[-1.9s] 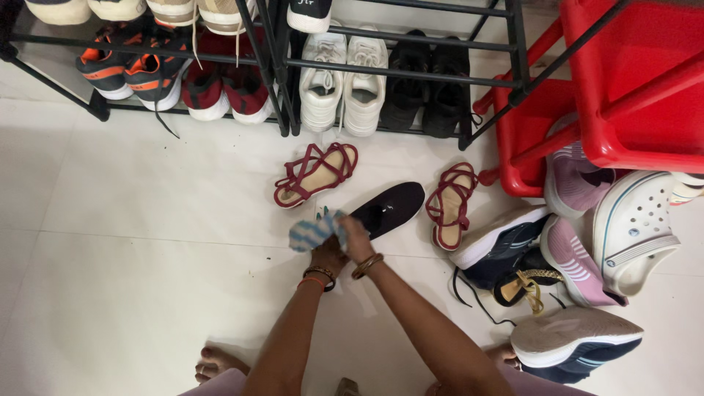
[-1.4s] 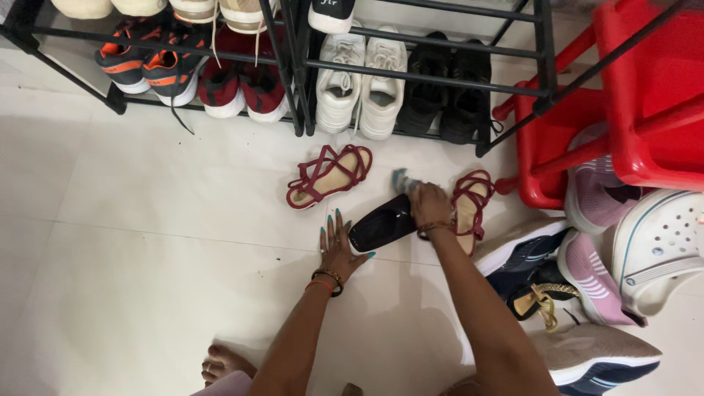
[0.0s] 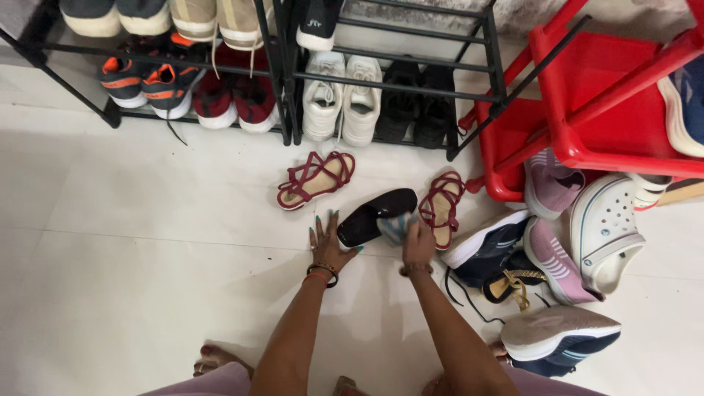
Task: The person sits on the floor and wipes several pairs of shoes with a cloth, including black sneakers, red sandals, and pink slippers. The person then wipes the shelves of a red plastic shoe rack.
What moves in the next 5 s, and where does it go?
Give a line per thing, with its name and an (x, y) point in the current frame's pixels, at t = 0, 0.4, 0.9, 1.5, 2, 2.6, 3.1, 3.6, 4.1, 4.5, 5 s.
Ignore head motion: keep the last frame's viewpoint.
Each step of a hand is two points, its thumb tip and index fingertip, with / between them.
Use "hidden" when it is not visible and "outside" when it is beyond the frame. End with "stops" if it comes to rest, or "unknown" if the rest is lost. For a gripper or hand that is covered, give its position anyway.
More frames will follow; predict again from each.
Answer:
blue and white zigzag cloth: (396, 228) (406, 261) (368, 196) (368, 183) (368, 183) (368, 183) (368, 183) (386, 189) (402, 178) (399, 195) (420, 163)
black slip-on shoe with white sole: (376, 218) (378, 206) (377, 142) (367, 62) (355, 13) outside (368, 6) stops
red strappy sandal: (316, 180) (316, 180) (316, 180) (316, 180) (316, 180) (316, 180) (316, 180) (329, 176) (362, 202) (374, 202) (370, 208)
left hand: (360, 251)/(334, 213) (362, 235)/(343, 210) (369, 189)/(344, 167) (374, 110)/(345, 88) (373, 89)/(338, 60) (371, 79)/(359, 54) (364, 139)/(365, 119) (313, 204)/(318, 172) (354, 223)/(338, 186) (355, 217)/(358, 197) (357, 219)/(352, 214)
right hand: (412, 222)/(410, 224) (356, 249)/(392, 215) (358, 203)/(390, 166) (361, 130)/(386, 84) (355, 78)/(379, 43) (360, 52)/(385, 25) (368, 137)/(377, 112) (377, 208)/(372, 199) (387, 193)/(401, 179) (380, 211)/(385, 200) (434, 172)/(426, 167)

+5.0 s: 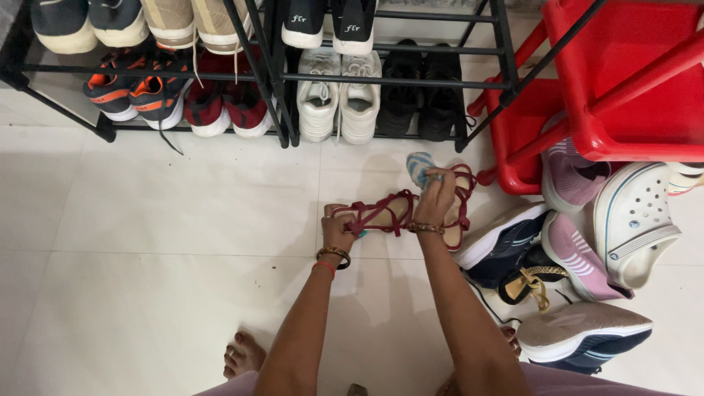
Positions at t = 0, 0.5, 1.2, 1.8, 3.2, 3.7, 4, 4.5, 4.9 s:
blue and white zigzag cloth: (421, 169) (391, 190) (409, 178) (401, 200) (385, 206) (375, 184) (381, 189) (358, 160) (361, 180)
red strappy sandal: (374, 216) (369, 220) (372, 213) (364, 208) (370, 210) (367, 222) (358, 219) (343, 172) (331, 168)
left hand: (361, 228)/(355, 225) (354, 231)/(354, 228) (362, 230)/(351, 208) (356, 226)/(338, 201) (363, 202)/(380, 142) (343, 222)/(377, 189) (336, 219)/(352, 200) (343, 191)/(329, 156) (336, 178)/(313, 161)
right hand: (437, 178)/(428, 173) (391, 206)/(388, 201) (423, 167)/(416, 167) (417, 197)/(420, 193) (386, 169)/(388, 161) (371, 185)/(376, 176) (383, 181)/(390, 176) (364, 162)/(364, 138) (367, 222)/(358, 191)

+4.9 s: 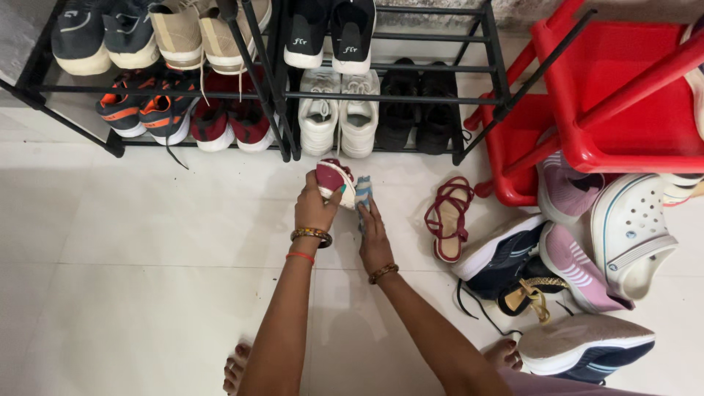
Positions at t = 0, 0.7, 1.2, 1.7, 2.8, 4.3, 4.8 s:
blue and white zigzag cloth: (364, 194) (376, 191) (395, 153) (385, 195) (352, 226) stops
red strappy sandal: (336, 181) (338, 185) (360, 196) (366, 167) (427, 107) (465, 29) (466, 30)
left hand: (340, 191)/(318, 174) (329, 205)/(314, 182) (348, 217)/(341, 188) (355, 193)/(336, 173) (422, 149)/(406, 123) (455, 103)/(452, 66) (455, 100)/(454, 64)
right hand: (369, 234)/(361, 204) (391, 208)/(380, 189) (402, 181)/(398, 160) (402, 189)/(412, 176) (419, 152)/(436, 130) (465, 84)/(487, 61) (458, 103)/(477, 71)

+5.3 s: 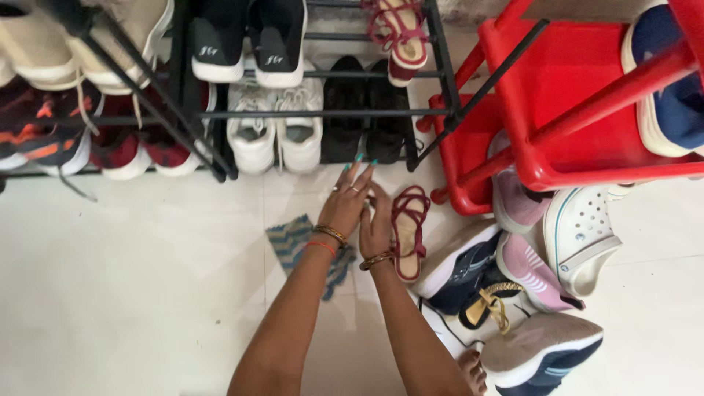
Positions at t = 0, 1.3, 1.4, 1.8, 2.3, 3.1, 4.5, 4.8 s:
blue and white zigzag cloth: (301, 249) (369, 255) (397, 233) (353, 233) (331, 233) (340, 225) (348, 217) (371, 210)
red strappy sandal: (408, 232) (347, 259) (346, 262) (339, 243) (348, 238) stops
left hand: (359, 201)/(372, 180) (353, 261)/(351, 226) (340, 266)/(338, 230) (330, 266)/(312, 228) (324, 264)/(306, 231) (331, 263)/(310, 226) stops
right hand: (365, 210)/(372, 186) (385, 238)/(395, 229) (397, 238)/(403, 229) (362, 243)/(364, 233) (339, 262)/(320, 239) (354, 228)/(348, 227) (368, 243)/(356, 224) (367, 240)/(365, 226)

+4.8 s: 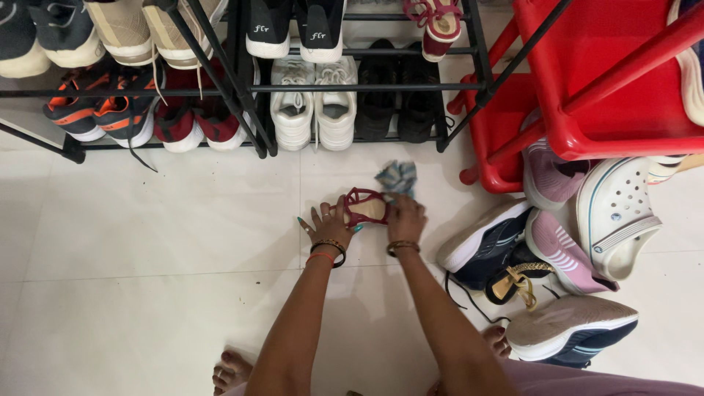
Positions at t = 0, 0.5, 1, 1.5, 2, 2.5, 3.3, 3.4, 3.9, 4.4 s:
blue and white zigzag cloth: (397, 179) (389, 185) (352, 197) (377, 197) (417, 213) (383, 244) (399, 173) (398, 154) (403, 73) (397, 60)
red strappy sandal: (370, 208) (369, 213) (373, 216) (379, 213) (376, 217) (361, 204) (377, 82) (379, 61) outside outside
left hand: (358, 229)/(341, 197) (360, 234)/(341, 203) (352, 227)/(340, 205) (354, 224)/(342, 203) (355, 219)/(338, 204) (357, 229)/(353, 226) (379, 148)/(365, 133) (379, 131)/(364, 111) (386, 48)/(380, 33) (382, 43)/(371, 23)
right hand: (393, 208)/(392, 194) (396, 191)/(403, 180) (364, 210)/(360, 197) (371, 223)/(362, 199) (407, 244)/(416, 228) (362, 245)/(375, 220) (388, 164)/(406, 132) (389, 143)/(407, 114) (396, 57)/(413, 34) (394, 42)/(406, 20)

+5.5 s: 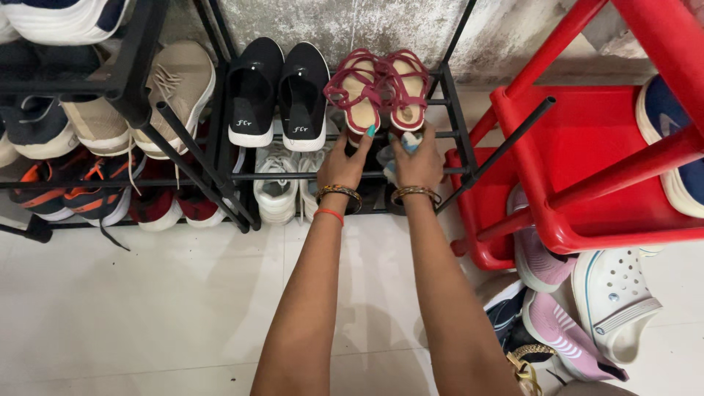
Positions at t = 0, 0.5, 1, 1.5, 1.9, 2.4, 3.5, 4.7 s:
blue and white zigzag cloth: (398, 152) (396, 151) (393, 163) (375, 274) (381, 296) (475, 328) (497, 299) (531, 350)
red strappy sandal: (406, 90) (403, 91) (396, 100) stops
left hand: (372, 135)/(347, 124) (378, 134)/(347, 124) (373, 175)/(353, 146) (342, 274)/(354, 238) (366, 298)/(376, 279) (460, 309)/(463, 298) (456, 299)/(448, 262) (491, 293)/(473, 264)
right hand: (392, 139)/(421, 121) (387, 141)/(424, 106) (387, 169)/(413, 135) (374, 281)/(370, 269) (391, 313)/(390, 292) (482, 340)/(494, 307) (538, 292)/(531, 289) (588, 340)/(599, 318)

